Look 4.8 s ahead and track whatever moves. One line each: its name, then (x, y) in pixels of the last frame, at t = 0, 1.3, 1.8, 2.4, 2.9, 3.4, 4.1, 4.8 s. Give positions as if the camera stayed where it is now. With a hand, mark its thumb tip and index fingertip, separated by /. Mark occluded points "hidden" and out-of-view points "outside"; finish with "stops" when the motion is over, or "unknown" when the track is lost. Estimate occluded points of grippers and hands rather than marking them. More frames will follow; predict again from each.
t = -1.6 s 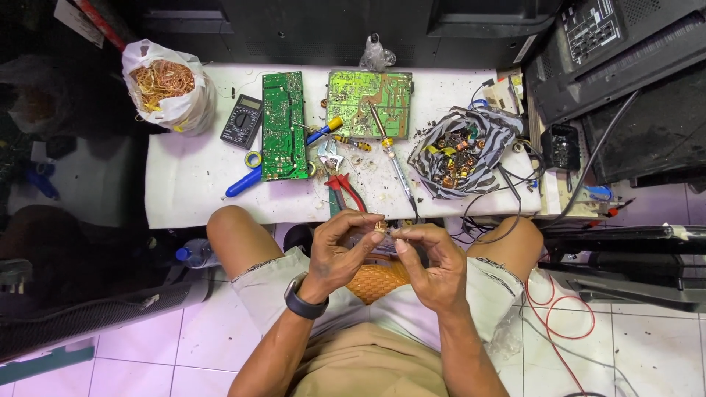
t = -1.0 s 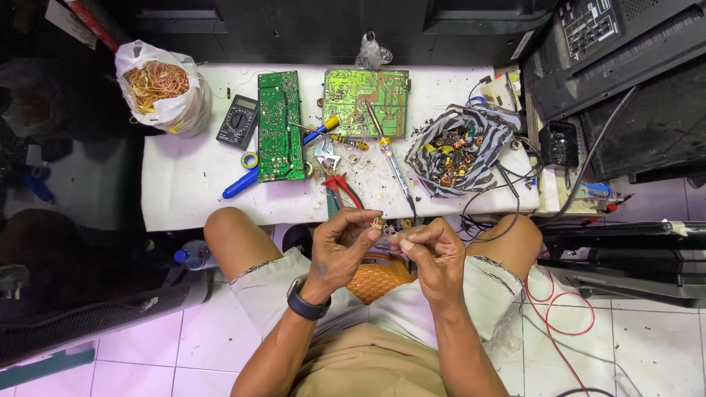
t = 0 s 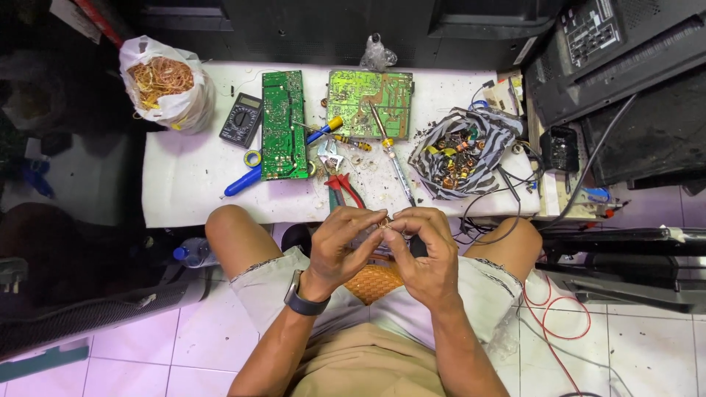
right hand: (388, 230)/(392, 227) (388, 234)/(388, 228) (395, 236)/(406, 215) (395, 244)/(406, 223) (390, 236)/(390, 223) (389, 250)/(393, 247) (395, 281)/(400, 286) (389, 231)/(384, 228)

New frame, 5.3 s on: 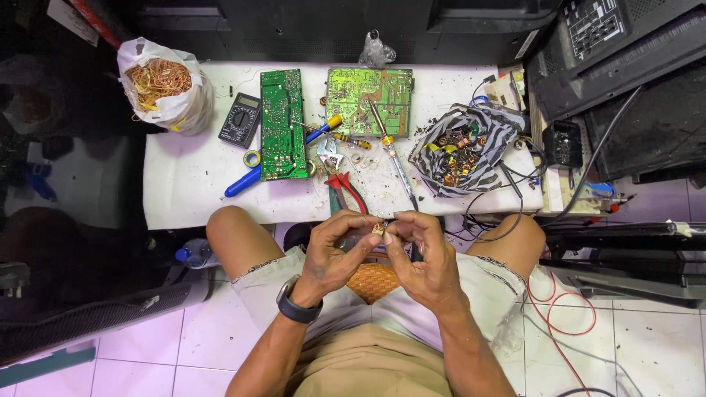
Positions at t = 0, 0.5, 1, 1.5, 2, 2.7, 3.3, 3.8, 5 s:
small copper-wound ring coil: (378, 229) (378, 231) (391, 246) (373, 233) (371, 238) (379, 240) (371, 217) (382, 224) (432, 228)
left hand: (379, 236)/(378, 219) (379, 237)/(379, 223) (393, 251)/(397, 239) (370, 239)/(371, 226) (369, 242)/(371, 229) (378, 239)/(381, 230) (369, 222)/(369, 206) (380, 227)/(382, 211) (428, 234)/(432, 219)
right hand: (391, 236)/(398, 214) (391, 230)/(386, 227) (400, 268)/(420, 264) (412, 280)/(399, 281) (391, 264)/(384, 271) (383, 248)/(385, 247) (411, 260)/(418, 251) (397, 231)/(397, 228) (444, 236)/(442, 236)

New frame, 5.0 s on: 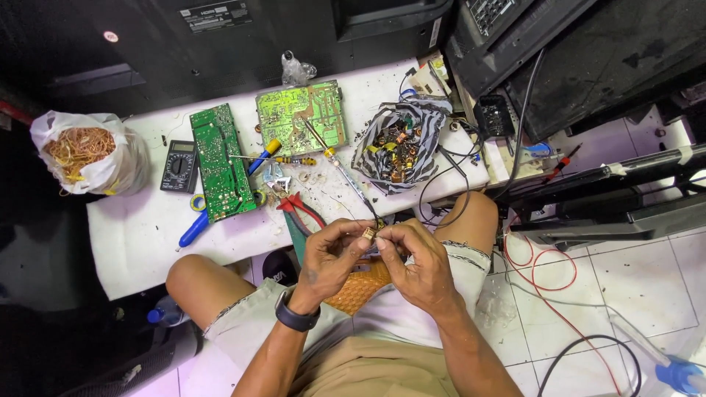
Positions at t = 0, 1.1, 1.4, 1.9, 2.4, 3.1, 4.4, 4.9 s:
small copper-wound ring coil: (370, 234) (392, 240) (395, 241) (396, 236) (366, 211) (386, 225) (381, 233) (361, 219)
left hand: (369, 240)/(371, 224) (391, 246)/(393, 226) (396, 245)/(401, 230) (395, 242)/(400, 229) (364, 216)/(366, 202) (386, 234)/(384, 214) (381, 240)/(379, 227) (360, 227)/(354, 222)
right hand: (381, 239)/(379, 239) (401, 237)/(397, 231) (393, 260)/(407, 255) (410, 275)/(434, 271) (425, 264)/(430, 265) (394, 231)/(394, 229) (385, 238)/(388, 213) (445, 211)/(435, 204)

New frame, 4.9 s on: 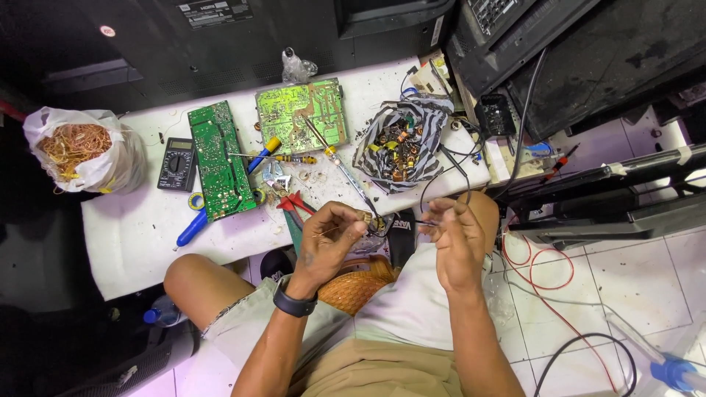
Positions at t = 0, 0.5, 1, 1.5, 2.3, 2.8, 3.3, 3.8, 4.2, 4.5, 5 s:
small copper-wound ring coil: (365, 218) (380, 229) (388, 240) (372, 228) (381, 221) (379, 221) (381, 217) (358, 202) (366, 209) (364, 207) (380, 209)
thin copper wire strand: hidden hidden (402, 235) hidden hidden hidden hidden (392, 241) (386, 241) hidden hidden
left hand: (365, 226)/(358, 221) (382, 236)/(378, 221) (395, 249)/(392, 236) (376, 236)/(374, 224) (380, 228)/(379, 212) (380, 230)/(378, 208) (380, 223)/(385, 205) (357, 209)/(361, 192) (364, 214)/(367, 196) (363, 211)/(366, 196) (378, 213)/(383, 201)
right hand: (450, 211)/(439, 203) (392, 231)/(384, 215) (419, 202)/(424, 198) (474, 195)/(448, 197) (387, 231)/(386, 226) (386, 235)/(382, 208) (391, 224)/(389, 220) (401, 279)/(416, 276) (402, 267)/(394, 262) (403, 289)/(409, 277) (399, 230)/(395, 225)

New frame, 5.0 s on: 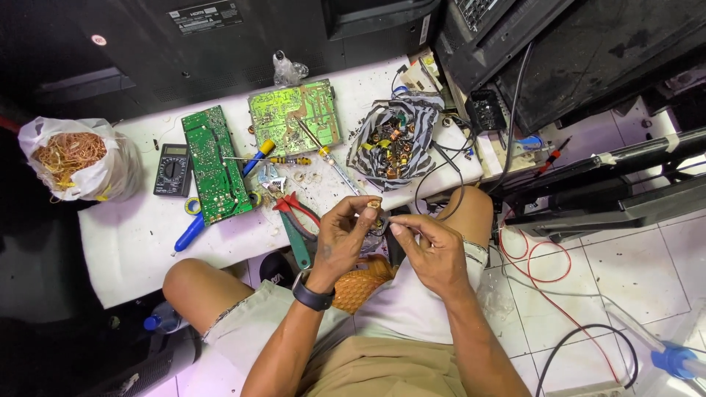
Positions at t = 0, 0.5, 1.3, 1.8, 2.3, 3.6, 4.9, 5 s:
small copper-wound ring coil: (374, 205) (378, 205) (372, 206) (371, 209) (362, 215) (340, 211) (348, 201) (349, 200)
left hand: (372, 209)/(377, 197) (372, 207)/(382, 198) (366, 208)/(374, 200) (369, 211)/(376, 199) (362, 219)/(363, 204) (338, 213)/(347, 204) (340, 208)/(353, 198) (338, 207)/(352, 196)
right hand: (393, 225)/(389, 220) (384, 225)/(383, 221) (381, 225)/(381, 220) (375, 224)/(377, 215) (376, 217)/(374, 213) (354, 237)/(357, 211) (349, 224)/(346, 210) (349, 222)/(346, 210)

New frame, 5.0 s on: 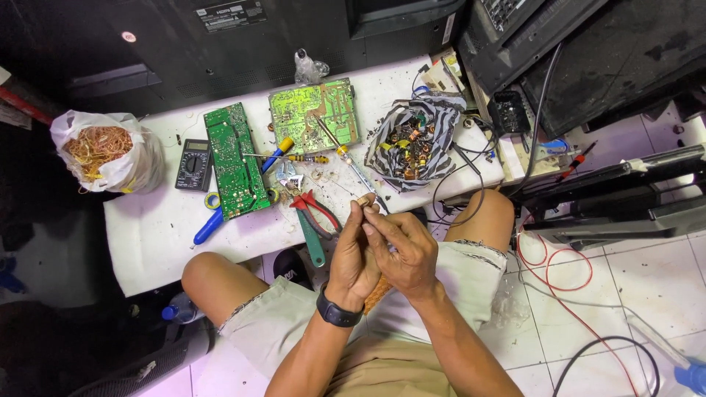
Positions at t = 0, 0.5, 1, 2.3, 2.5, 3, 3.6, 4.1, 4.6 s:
small copper-wound ring coil: (367, 200) (374, 211) (368, 214) (369, 227) (369, 224) (369, 222) (372, 218) (352, 212) (359, 209)
thin copper wire strand: (342, 187) hidden hidden (401, 232) (385, 232) (409, 231) (412, 238) (411, 247) hidden
left hand: (356, 206)/(370, 196) (371, 214)/(379, 208) (367, 217)/(371, 204) (368, 232)/(373, 216) (368, 230)/(373, 216) (369, 230)/(373, 213) (370, 225)/(376, 208) (348, 215)/(361, 207) (356, 213)/(363, 200)
right hand: (367, 222)/(366, 210) (381, 226)/(383, 226) (380, 234)/(380, 216) (430, 232)/(447, 242) (387, 253)/(389, 231) (464, 229)/(457, 238) (444, 257)/(421, 267) (521, 220)/(512, 218) (424, 274)/(398, 224)

